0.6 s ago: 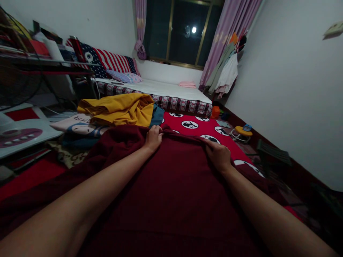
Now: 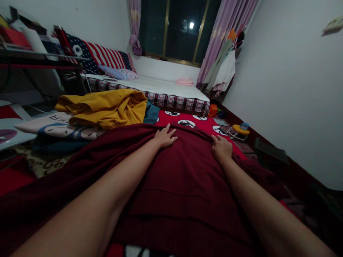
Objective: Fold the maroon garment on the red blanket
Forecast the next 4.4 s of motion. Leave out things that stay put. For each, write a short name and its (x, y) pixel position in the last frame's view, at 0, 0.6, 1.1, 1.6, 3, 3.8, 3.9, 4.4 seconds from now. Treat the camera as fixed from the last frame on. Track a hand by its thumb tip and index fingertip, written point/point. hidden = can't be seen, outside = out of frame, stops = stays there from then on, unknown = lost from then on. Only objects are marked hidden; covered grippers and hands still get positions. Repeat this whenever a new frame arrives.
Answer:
maroon sweatshirt: (181, 168) (180, 176) (182, 183) (183, 181) (192, 213) (181, 178) stops
left hand: (178, 138)/(175, 131) (151, 193)/(157, 172) (113, 224)/(126, 217) (112, 210)/(126, 207) (113, 252)/outside (175, 155)/(171, 142) (176, 154)/(171, 142) unknown
right hand: (213, 143)/(212, 137) (217, 199)/(210, 181) outside/(255, 252) (257, 247)/(246, 239) outside (200, 143)/(202, 137) (200, 144)/(203, 138) (203, 156)/(206, 148)

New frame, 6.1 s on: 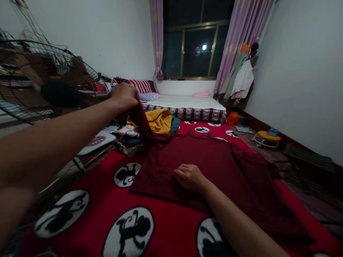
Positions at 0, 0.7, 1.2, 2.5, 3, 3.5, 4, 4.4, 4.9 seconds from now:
maroon sweatshirt: (203, 161) (207, 163) (201, 166) (200, 165) (198, 162) stops
left hand: (137, 101)/(139, 98) (172, 162)/(172, 149) (173, 165)/(172, 155) (173, 167)/(180, 159) stops
right hand: (177, 175)/(177, 177) (178, 172)/(177, 174) (215, 151)/(217, 141) (220, 139)/(223, 140) (184, 135)/(186, 140) (181, 135)/(182, 135) (174, 134)/(177, 135) (172, 135)/(177, 132) (177, 134)/(178, 134)

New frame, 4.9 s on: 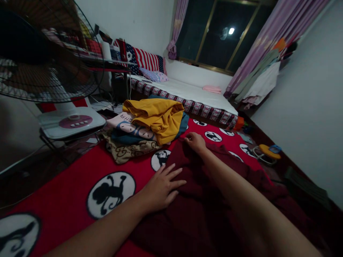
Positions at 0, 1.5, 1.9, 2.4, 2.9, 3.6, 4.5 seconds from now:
maroon sweatshirt: (208, 184) (225, 203) (222, 199) (218, 194) (213, 191) (219, 200) (226, 200)
left hand: (177, 193)/(188, 183) (186, 235)/(190, 223) (194, 214)/(185, 220) (189, 178)/(189, 161) (195, 186)/(199, 173) (201, 202)/(193, 193) (218, 247)/(208, 237)
right hand: (186, 139)/(186, 138) (238, 184)/(221, 174) (228, 180)/(227, 175) (254, 172)/(252, 170) (188, 143)/(190, 141) (206, 168)/(201, 165) (235, 194)/(225, 192)

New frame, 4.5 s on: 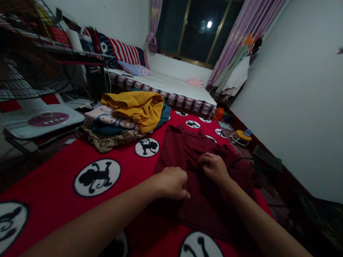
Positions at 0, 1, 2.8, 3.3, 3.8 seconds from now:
left hand: (188, 197)/(182, 193) (181, 159)/(182, 149) (181, 160)/(184, 152) (182, 161)/(185, 153) (172, 144)/(172, 136)
right hand: (206, 164)/(199, 163) (202, 137)/(203, 138) (236, 158)/(231, 146) (242, 147)/(241, 149) (253, 123)/(252, 125)

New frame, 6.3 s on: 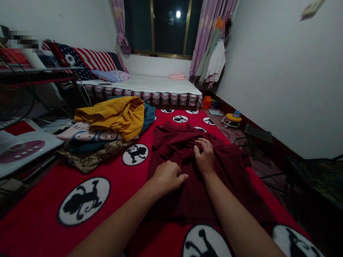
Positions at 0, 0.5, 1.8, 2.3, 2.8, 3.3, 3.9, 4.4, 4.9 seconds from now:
left hand: (185, 175)/(178, 180) (182, 169)/(180, 169) (139, 107)/(143, 108) (120, 115)/(124, 115) unknown
right hand: (197, 147)/(195, 143) (197, 141)/(195, 134) (192, 148)/(189, 143) (177, 153)/(175, 153) (182, 152)/(180, 152) (191, 150)/(189, 148) (183, 138)/(185, 137) (186, 135)/(186, 133) (177, 129)/(177, 130)

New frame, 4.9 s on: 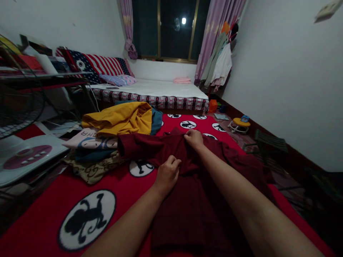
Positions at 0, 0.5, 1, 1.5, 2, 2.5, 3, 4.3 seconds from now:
left hand: (178, 166)/(182, 164) (184, 171)/(172, 153) (174, 169)/(171, 159) (136, 152)/(121, 149) (114, 138)/(112, 139) (185, 168)/(182, 156) (183, 164)/(183, 163) (189, 195)/(184, 173)
right hand: (186, 137)/(185, 137) (184, 158)/(186, 143) (175, 158)/(175, 148) (168, 164)/(169, 152) (177, 154)/(174, 145) (201, 145)/(197, 145) (200, 153)/(201, 144) (174, 144)/(176, 136)

